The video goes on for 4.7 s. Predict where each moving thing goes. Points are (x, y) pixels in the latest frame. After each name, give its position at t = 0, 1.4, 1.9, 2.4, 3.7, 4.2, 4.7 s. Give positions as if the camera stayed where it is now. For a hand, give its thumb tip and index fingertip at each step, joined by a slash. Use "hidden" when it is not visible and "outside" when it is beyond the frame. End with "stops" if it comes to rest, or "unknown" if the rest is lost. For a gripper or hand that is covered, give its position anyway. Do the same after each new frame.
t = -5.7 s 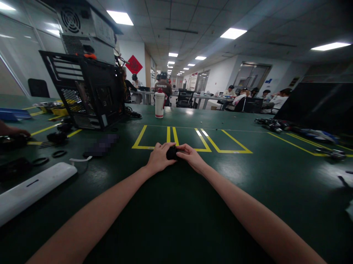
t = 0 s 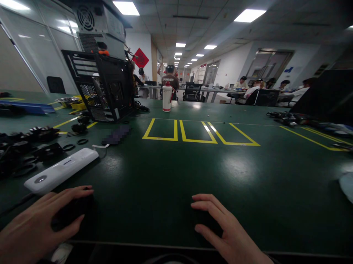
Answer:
black cylindrical lens body: (72, 210) (180, 152) stops
black lens ring: (208, 220) (189, 150) stops
left hand: (88, 208)/(97, 189) (187, 160)/(189, 142) (185, 156)/(187, 140) stops
right hand: (200, 226)/(191, 209) (188, 156)/(188, 147) (188, 150)/(187, 144) (188, 150)/(187, 144) stops

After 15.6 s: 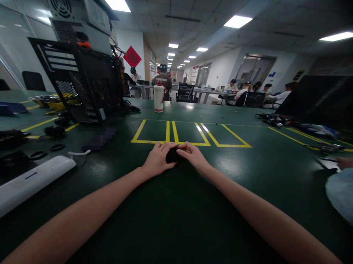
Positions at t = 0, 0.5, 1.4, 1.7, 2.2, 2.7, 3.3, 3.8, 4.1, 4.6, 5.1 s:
black cylindrical lens body: (171, 155) (171, 155) (171, 155) (171, 154) (171, 155) (171, 155) (169, 154) (169, 153) (166, 150) (165, 162) outside
black lens ring: (179, 153) (179, 153) (179, 153) (179, 153) (180, 153) (180, 153) (177, 152) (180, 153) (182, 153) (181, 162) (174, 257)
left hand: (175, 162)/(178, 145) (175, 162)/(178, 145) (174, 162)/(177, 145) (175, 162)/(177, 145) (175, 162)/(178, 145) (175, 162)/(177, 145) (174, 161)/(175, 144) (173, 160)/(174, 143) (172, 156)/(169, 142) (172, 171)/(170, 153) outside/(164, 238)
right hand: (178, 152)/(178, 148) (178, 153)/(178, 147) (178, 156)/(179, 149) (178, 159)/(178, 149) (178, 159)/(179, 150) (178, 159)/(178, 148) (179, 156)/(176, 147) (178, 158)/(180, 149) (178, 159)/(181, 145) (179, 169)/(178, 156) outside/(160, 225)

